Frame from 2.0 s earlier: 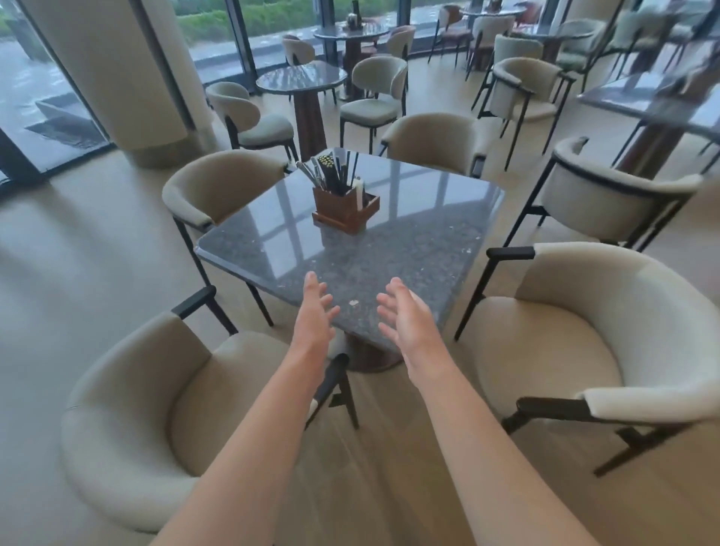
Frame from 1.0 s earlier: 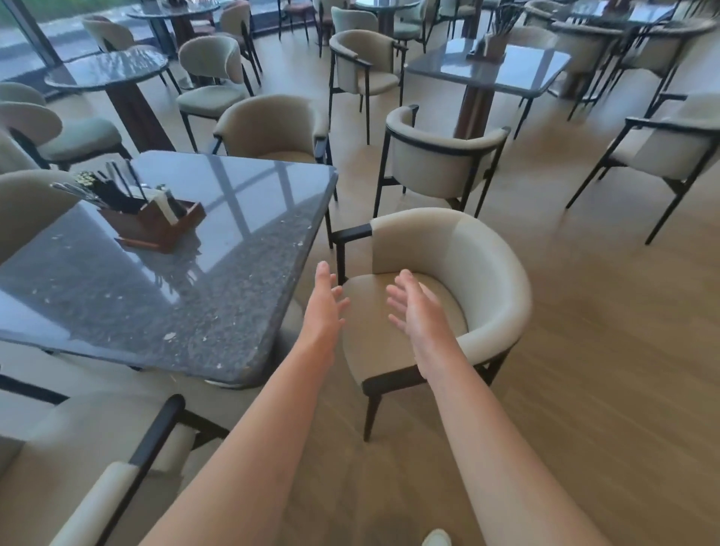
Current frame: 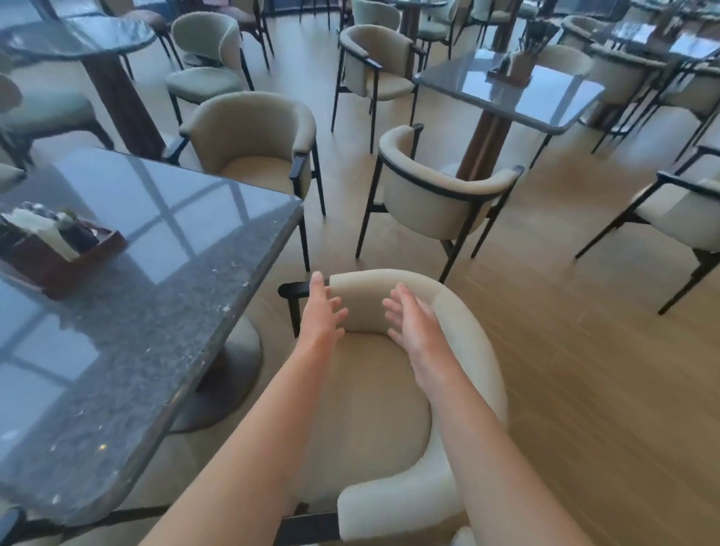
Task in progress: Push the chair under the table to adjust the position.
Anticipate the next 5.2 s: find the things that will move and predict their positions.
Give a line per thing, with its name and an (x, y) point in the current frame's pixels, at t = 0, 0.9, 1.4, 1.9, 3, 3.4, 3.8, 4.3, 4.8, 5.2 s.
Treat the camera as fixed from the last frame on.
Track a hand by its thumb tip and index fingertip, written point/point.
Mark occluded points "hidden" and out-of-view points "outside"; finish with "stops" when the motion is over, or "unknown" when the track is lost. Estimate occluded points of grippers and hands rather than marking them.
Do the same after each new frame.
beige armchair with black frame: (388, 400) (388, 400) (381, 383) (363, 371) (359, 358) (359, 358) (355, 368) (354, 368) (355, 371) (368, 355)
left hand: (319, 274)/(335, 286) (267, 527)/(272, 524) (290, 533)/(289, 532) (249, 484)/(246, 482) (220, 402)/(208, 410) (282, 299)/(285, 308) (325, 262)/(320, 269) (336, 260)/(328, 261) (341, 262)/(335, 262) (304, 280)/(303, 284)
right hand: (397, 286)/(384, 292) (277, 482)/(279, 482) (293, 529)/(300, 521) (253, 478)/(262, 479) (248, 368)/(249, 371) (295, 282)/(293, 282) (327, 259)/(321, 249) (338, 260)/(326, 248) (343, 267)/(334, 251) (314, 271)/(310, 266)

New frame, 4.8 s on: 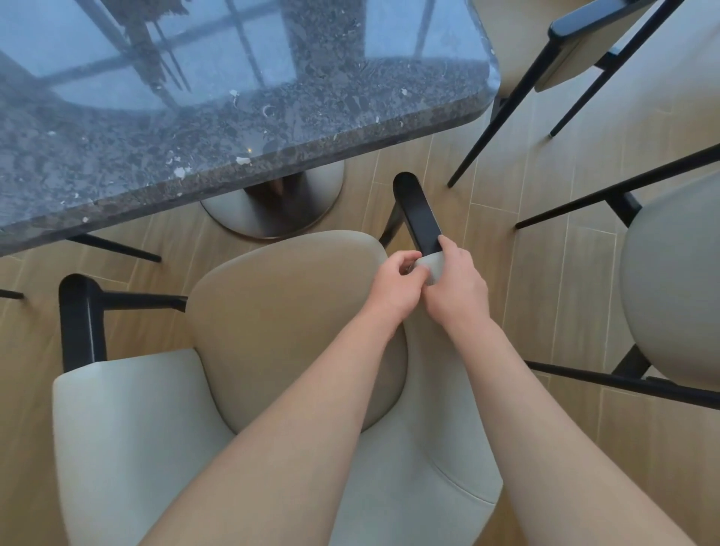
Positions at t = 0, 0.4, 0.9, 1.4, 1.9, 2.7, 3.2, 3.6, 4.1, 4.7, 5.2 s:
beige armchair with black frame: (298, 388) (316, 405) stops
left hand: (423, 269)/(421, 255) (326, 246)/(332, 242) (36, 268)/(120, 247) unknown
right hand: (422, 276)/(444, 235) (348, 251)/(368, 229) (169, 275)/(159, 309) unknown

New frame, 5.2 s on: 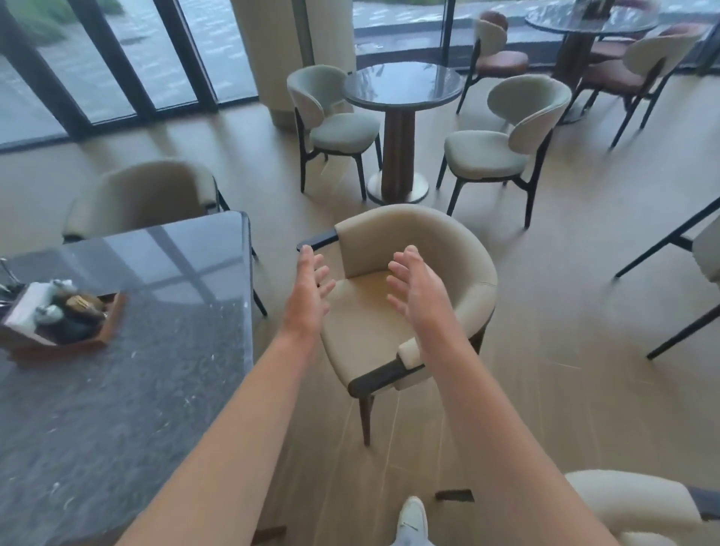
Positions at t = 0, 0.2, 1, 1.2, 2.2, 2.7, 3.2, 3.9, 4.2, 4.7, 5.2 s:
beige armchair with black frame: (394, 293) (394, 293) (394, 293) (394, 293) (394, 293) (401, 284) (394, 295) (391, 295) (374, 302) (360, 314) (363, 313)
left hand: (305, 248)/(322, 252) (298, 226)/(312, 235) (303, 152)/(317, 164) (318, 137)/(327, 150) (341, 282)/(347, 295) (350, 365)/(360, 364) (355, 374)/(369, 378) (345, 376)/(356, 377) (305, 379)/(317, 382) (281, 400)/(293, 406) (260, 405)/(265, 404)
right hand: (406, 248)/(392, 255) (388, 222)/(377, 232) (372, 154)/(362, 162) (386, 137)/(375, 145) (360, 233)/(356, 250) (348, 340)/(353, 346) (367, 376)/(371, 373) (353, 377)/(358, 378) (312, 381)/(321, 383) (288, 405)/(299, 405) (259, 370)/(267, 372)

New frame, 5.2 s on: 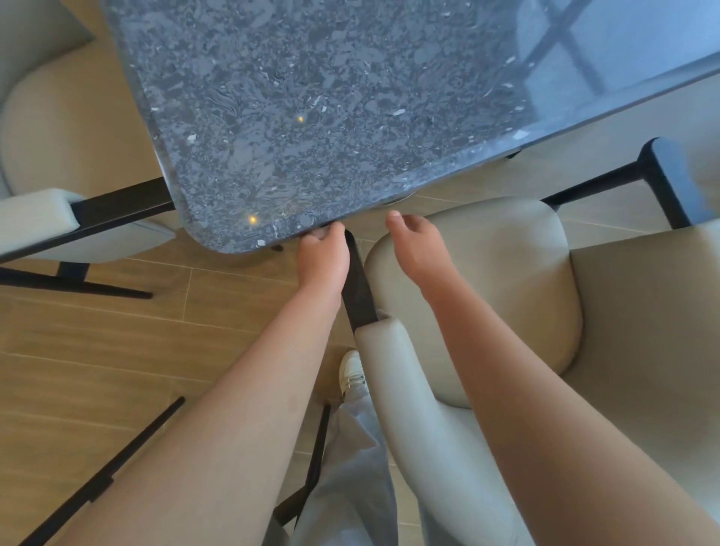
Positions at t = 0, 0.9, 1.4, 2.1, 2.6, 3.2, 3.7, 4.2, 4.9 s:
beige armchair with black frame: (529, 343) (506, 342) (491, 333) (470, 327) (499, 330) (546, 377) stops
left hand: (336, 227)/(340, 234) (684, 176)/(668, 192) (664, 174)/(652, 180) (632, 156)/(622, 159) (625, 158)/(611, 164) (703, 202)/(607, 195) unknown
right hand: (391, 209)/(396, 217) (697, 189)/(694, 180) (672, 194)/(663, 168) (633, 171)/(629, 147) (686, 156)/(675, 146) outside unknown

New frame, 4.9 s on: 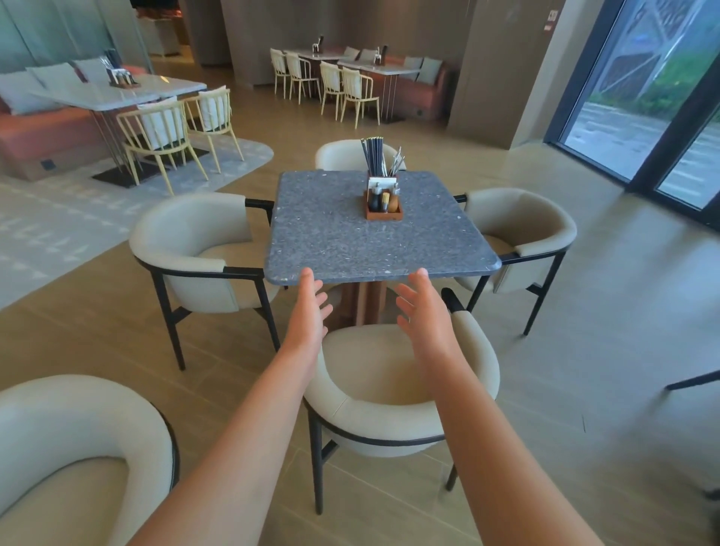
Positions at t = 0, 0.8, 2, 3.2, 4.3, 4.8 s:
left hand: (306, 271)/(322, 280) (352, 249)/(360, 259) (445, 252)/(433, 258) (66, 251)/(108, 254) (105, 261)/(137, 259) outside/(172, 505)
right hand: (418, 270)/(406, 273) (458, 260)/(445, 263) (542, 248)/(513, 254) (241, 236)/(242, 245) (287, 239)/(271, 248) (386, 401)/(337, 395)

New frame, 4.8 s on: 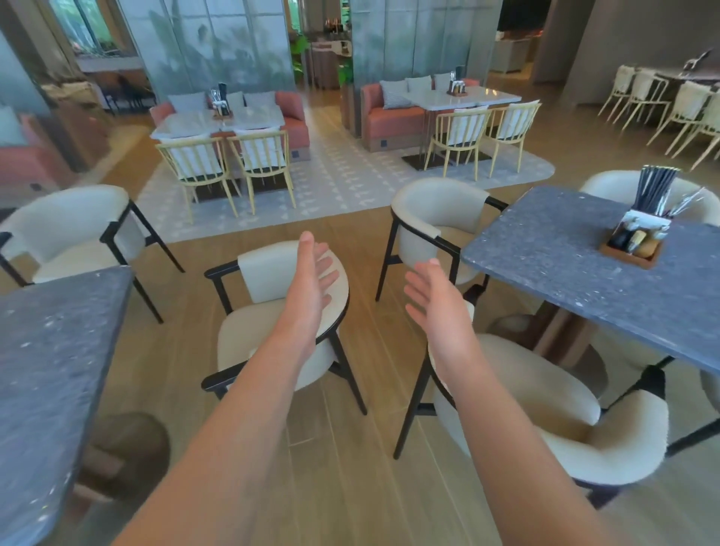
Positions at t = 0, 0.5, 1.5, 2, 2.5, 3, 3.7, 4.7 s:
left hand: (302, 235)/(328, 240) (310, 434)/(356, 403) unknown
right hand: (430, 260)/(416, 263) outside/(468, 530) unknown

